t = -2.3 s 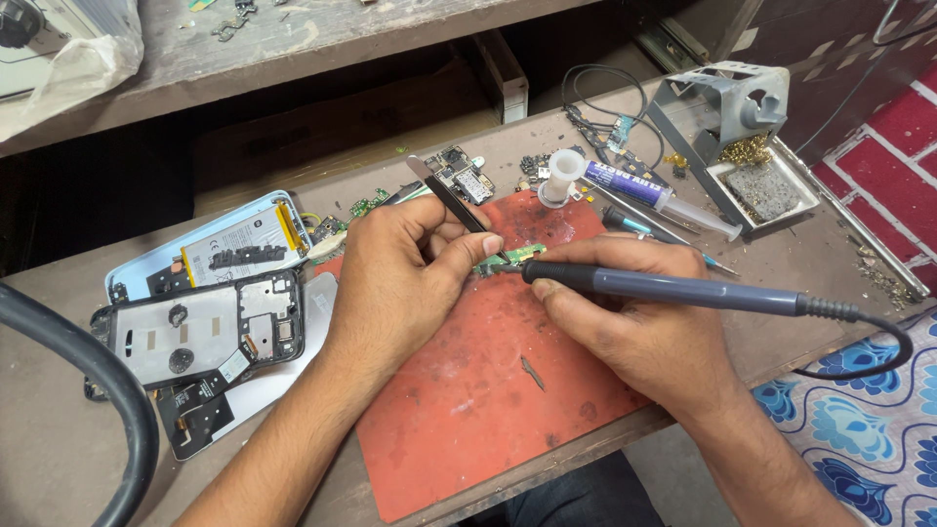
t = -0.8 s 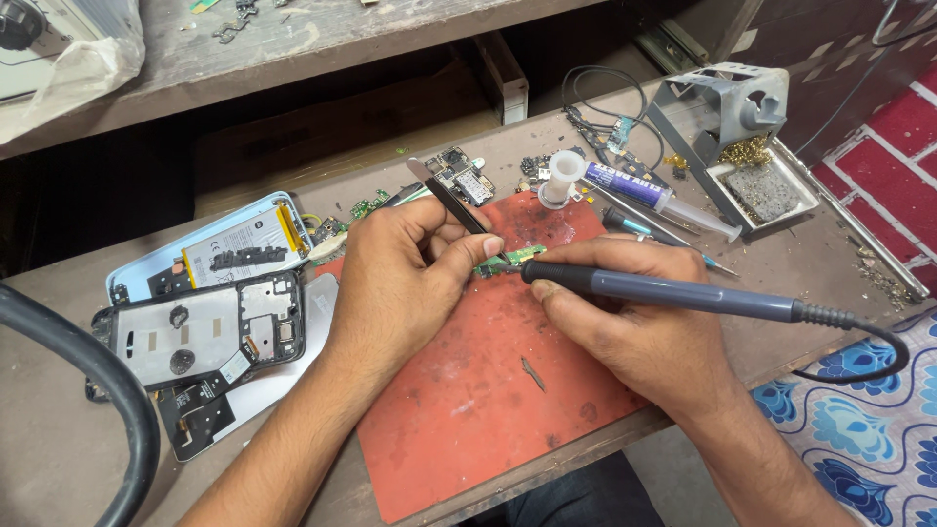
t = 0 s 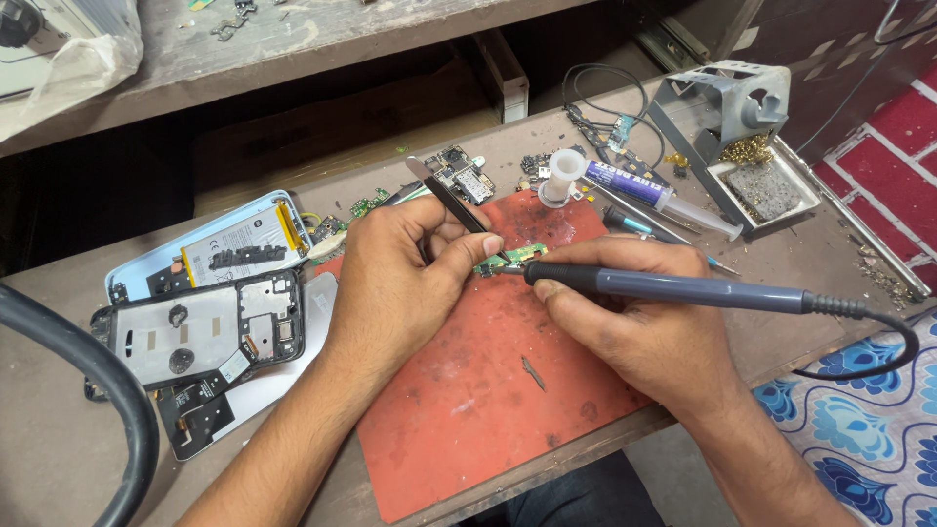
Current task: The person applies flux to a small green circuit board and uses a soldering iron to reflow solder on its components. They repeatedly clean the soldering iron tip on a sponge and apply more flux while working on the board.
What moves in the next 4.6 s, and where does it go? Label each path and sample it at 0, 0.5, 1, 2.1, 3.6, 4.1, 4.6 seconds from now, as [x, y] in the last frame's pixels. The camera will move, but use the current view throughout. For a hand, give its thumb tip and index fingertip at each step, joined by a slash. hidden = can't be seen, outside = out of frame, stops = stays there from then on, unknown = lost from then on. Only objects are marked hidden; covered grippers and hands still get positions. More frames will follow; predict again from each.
blue-gray soldering iron: [668, 287] [672, 285] [660, 301] [666, 294] [655, 306] [650, 302] [646, 312]
right hand: [550, 291]/[546, 263] [551, 291]/[548, 265] [543, 302]/[537, 272] [544, 298]/[537, 265] [541, 304]/[533, 270] [535, 298]/[530, 264] [532, 302]/[528, 265]

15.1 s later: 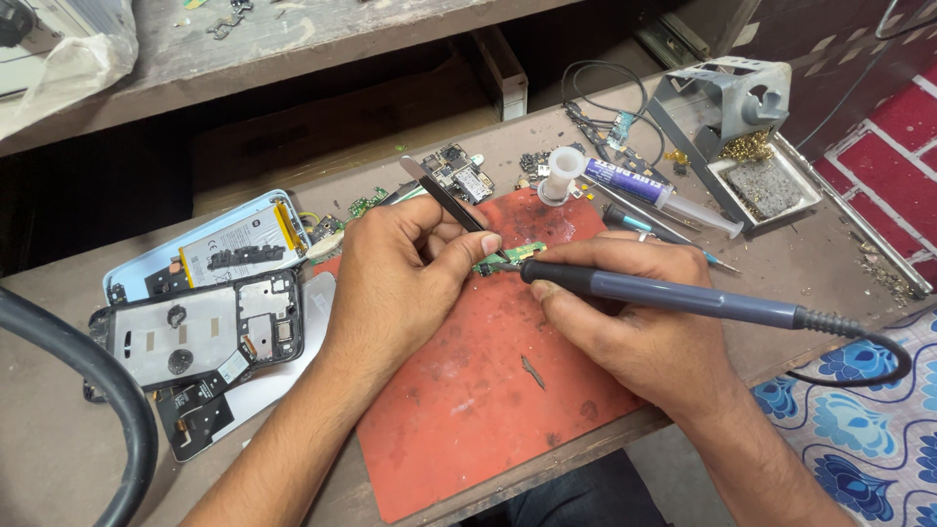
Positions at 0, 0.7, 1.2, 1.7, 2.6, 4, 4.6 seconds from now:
blue-gray soldering iron: [660, 293] [667, 293] [667, 294] [709, 291] [690, 286] [688, 286] [700, 282]
right hand: [546, 292]/[542, 259] [549, 293]/[547, 262] [549, 293]/[544, 264] [578, 283]/[573, 262] [564, 285]/[562, 263] [564, 284]/[561, 261] [574, 277]/[569, 257]

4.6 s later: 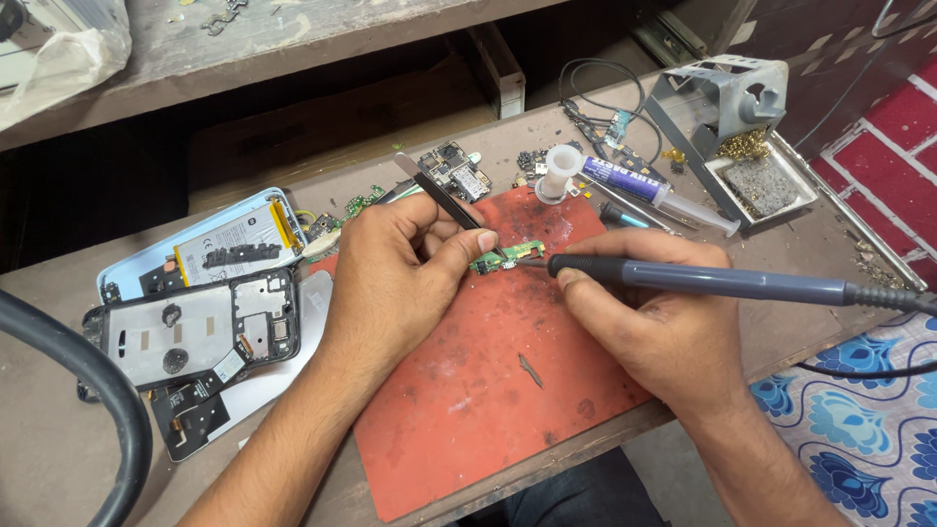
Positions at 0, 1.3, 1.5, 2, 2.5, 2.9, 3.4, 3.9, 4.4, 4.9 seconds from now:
blue-gray soldering iron: [700, 280] [701, 275] [703, 275] [703, 275] [737, 268] [759, 262] [764, 254] [780, 252] stops
black tweezers: [444, 201] [443, 199] [443, 199] [443, 198] [436, 186] [463, 171] [565, 227] [510, 150] [460, 228] [495, 231]
small green circuit board: [507, 256] [507, 256] [506, 256] [507, 255] [508, 255] [508, 255] [512, 237] [517, 219] [499, 249] [505, 247]
left hand: [484, 239]/[466, 251] [483, 238]/[464, 251] [483, 238]/[462, 253] [484, 237]/[465, 252] [478, 222]/[467, 216] [445, 214]/[462, 207] [546, 257]/[528, 231] [501, 184]/[491, 184] [466, 250]/[449, 238] [489, 259]/[479, 234]
right hand: [574, 275]/[568, 255] [575, 272]/[568, 255] [576, 274]/[568, 257] [578, 274]/[570, 257] [603, 247]/[596, 233] [640, 223]/[634, 208] [670, 209]/[659, 203] [700, 199]/[682, 199] [687, 206]/[672, 201] [682, 205]/[670, 201]

